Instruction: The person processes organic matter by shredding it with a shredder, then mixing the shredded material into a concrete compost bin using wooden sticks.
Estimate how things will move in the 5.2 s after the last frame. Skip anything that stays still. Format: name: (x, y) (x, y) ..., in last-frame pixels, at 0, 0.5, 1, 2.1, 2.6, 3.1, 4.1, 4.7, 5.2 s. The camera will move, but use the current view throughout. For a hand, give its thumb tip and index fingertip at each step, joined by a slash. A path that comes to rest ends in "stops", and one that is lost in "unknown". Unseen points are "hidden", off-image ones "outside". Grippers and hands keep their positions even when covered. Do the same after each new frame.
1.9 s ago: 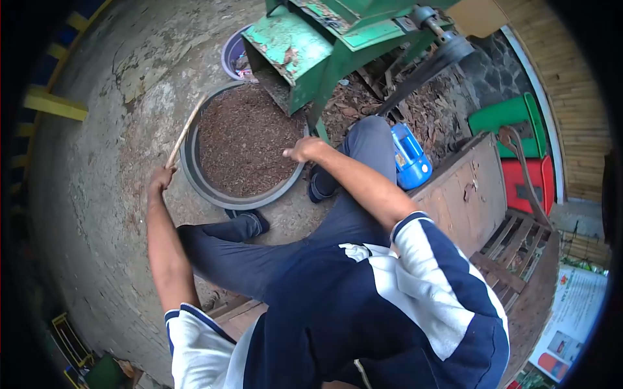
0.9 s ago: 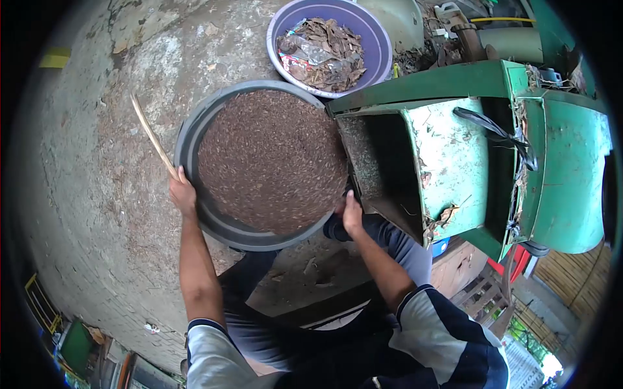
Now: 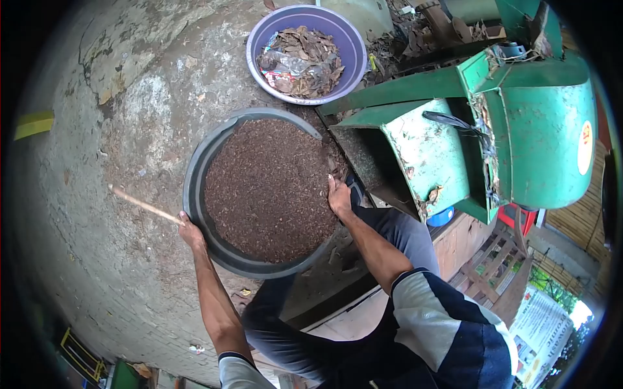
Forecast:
large gray plastic basin: (265, 193) (172, 282) (63, 344) hidden hidden hidden hidden hidden hidden
wooden stick: (147, 205) (93, 328) hidden hidden hidden hidden hidden hidden hidden
left hand: (182, 210)/(186, 215) (120, 323)/(136, 316) unknown
right hand: (330, 177)/(332, 187) (264, 216)/(283, 228) (102, 238)/(139, 253) unknown

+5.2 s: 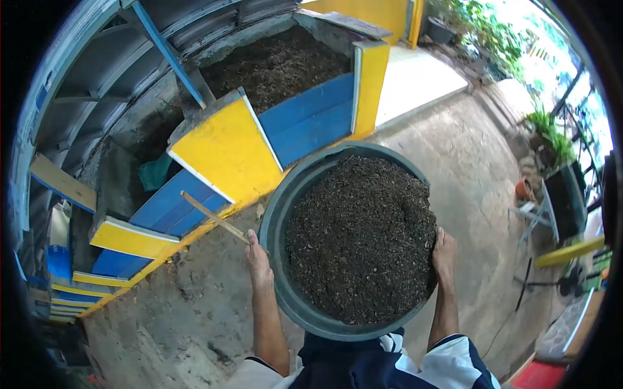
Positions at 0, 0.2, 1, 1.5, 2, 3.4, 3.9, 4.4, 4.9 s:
large gray plastic basin: (349, 241) (340, 175) (311, 64) (307, 73) (303, 70) (296, 41) (305, 50) stops
wooden stick: (216, 218) (223, 162) (232, 79) (229, 87) (227, 72) (332, 29) (396, 64) (408, 159) (411, 165)
left hand: (248, 231)/(261, 245) (251, 167)/(260, 174) (249, 76)/(251, 89) (243, 88)/(247, 97) (243, 82)/(237, 93) (311, 43)/(314, 49) (319, 67)/(314, 62) (323, 65)/(311, 64) (318, 58)/(304, 58)
right hand: (442, 227)/(438, 239) (430, 163)/(432, 178) (366, 50)/(370, 62) (348, 50)/(353, 60) (339, 45)/(349, 48) (318, 42)/(320, 46) (400, 82)/(404, 84) (407, 175)/(410, 178) (408, 175)/(410, 180)

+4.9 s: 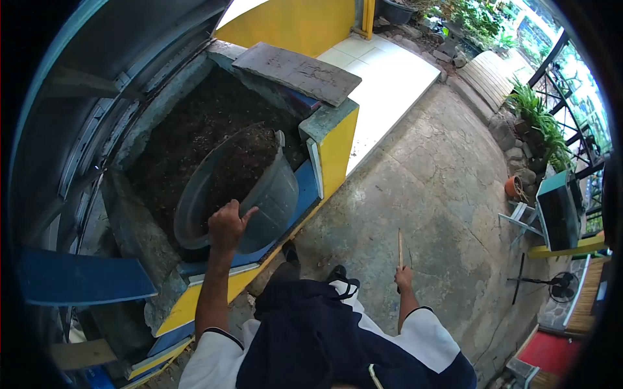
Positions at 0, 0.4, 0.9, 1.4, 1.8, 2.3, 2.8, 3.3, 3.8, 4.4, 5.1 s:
large gray plastic basin: (237, 192) (231, 180) (195, 155) (189, 164) (184, 179) (185, 166) (185, 181) (187, 191) (177, 185) (156, 172) (188, 164)
wooden stick: (400, 251) (394, 265) (383, 226) (365, 223) (348, 204) (318, 186) (250, 140) (250, 164) (236, 131) (188, 67) (263, 145)
left hand: (257, 211)/(237, 213) (225, 153)/(206, 159) (140, 128)/(138, 136) (127, 150)/(126, 159) (120, 180)/(121, 181) (118, 163)/(113, 156) (122, 179)/(125, 182) (124, 192)/(129, 204) (116, 193)/(126, 201) (136, 214)/(149, 211) (181, 232)/(193, 219)
right hand: (398, 266)/(400, 270) (388, 278)/(389, 282) (379, 254)/(383, 255) (360, 252)/(366, 253) (352, 233)/(361, 234) (317, 218)/(326, 225) (240, 158)/(240, 162) (235, 175)/(230, 182) (223, 149)/(226, 156) (182, 87)/(177, 93) (276, 171)/(289, 167)

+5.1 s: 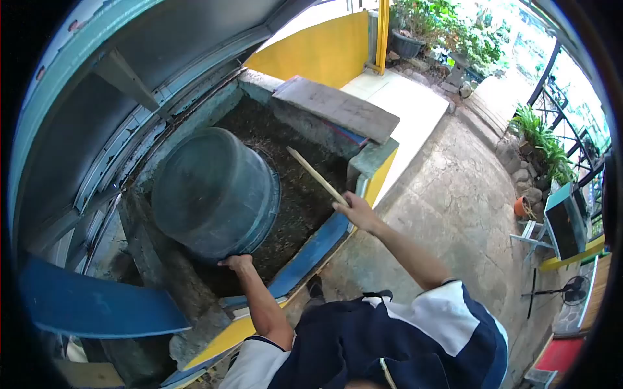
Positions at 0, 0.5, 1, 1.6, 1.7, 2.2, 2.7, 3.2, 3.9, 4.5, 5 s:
large gray plastic basin: (214, 194) (206, 187) (270, 234) (324, 347) (310, 358) (283, 370) stops
wooden stick: (319, 179) (449, 237) (456, 275) (458, 322) (466, 328) (481, 330) (463, 380) outside (510, 369) (532, 332) (530, 338)
left hand: (217, 262)/(228, 250) (236, 284)/(245, 263) (269, 359)/(274, 339) (318, 376)/(313, 380) (301, 382)/(295, 387) (410, 367)/(402, 365) (472, 373)/(474, 366) outside (511, 374)/(507, 372) (525, 351)/(519, 351) (522, 358)/(520, 357)
right hand: (334, 205)/(342, 201) (454, 266)/(455, 266) (459, 299)/(460, 292) (462, 344)/(463, 336) (468, 349)/(468, 343) (485, 346)/(484, 340) (480, 381)/(476, 372) (501, 365)/(497, 359) (520, 372)/(516, 367) (531, 339)/(528, 337) (530, 344)/(528, 344)

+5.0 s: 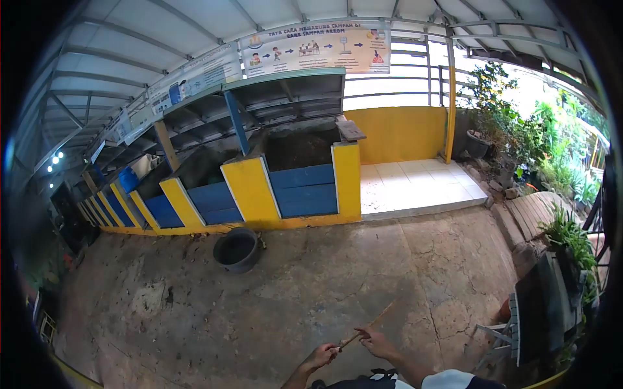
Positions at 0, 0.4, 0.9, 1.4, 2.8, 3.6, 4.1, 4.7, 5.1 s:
wooden stick: (368, 326) (356, 318) (328, 301) (348, 287) (318, 168) (288, 158) (271, 146) (287, 162) (276, 146)
left hand: (339, 348)/(340, 352) (332, 350)/(335, 351) (306, 328)/(309, 333) (321, 308)/(323, 316) (311, 179)/(312, 185) (287, 164)/(286, 168) (270, 151)/(271, 155) (291, 167)/(289, 169) (276, 152)/(274, 155)
right hand: (362, 341)/(359, 329) (349, 338)/(344, 326) (317, 328)/(311, 316) (333, 310)/(328, 298) (327, 163)/(324, 158) (324, 143)/(323, 139) (331, 146)/(333, 142) stops

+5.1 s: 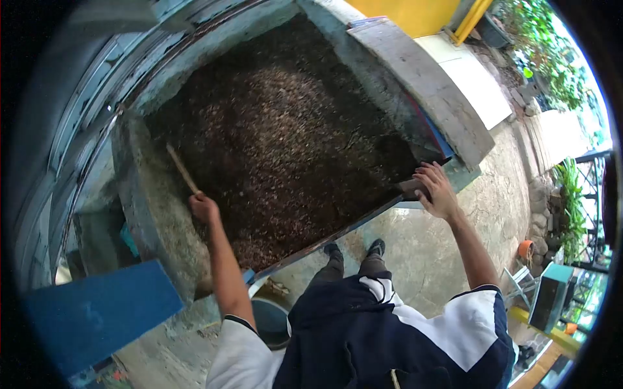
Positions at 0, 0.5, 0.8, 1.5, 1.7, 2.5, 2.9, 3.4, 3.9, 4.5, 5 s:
wooden stick: (183, 170) (205, 170) (215, 171) (261, 164) (285, 163) (335, 157) (304, 170) (215, 200) (309, 209) (323, 364) outside
left hand: (198, 193)/(198, 199) (217, 171)/(212, 174) (225, 173)/(220, 175) (271, 166)/(266, 168) (296, 163)/(290, 166) (336, 170)/(330, 174) (291, 203)/(293, 203) (255, 266)/(242, 258) (331, 372)/(333, 366) outside outside
right hand: (420, 191)/(419, 176) (412, 190)/(409, 176) (407, 193)/(405, 181) (408, 196)/(409, 182) (410, 198)/(410, 183) (348, 171)/(358, 160) (290, 195)/(296, 195) (241, 225)/(246, 223) (317, 223)/(321, 227) (325, 368)/(329, 367) outside

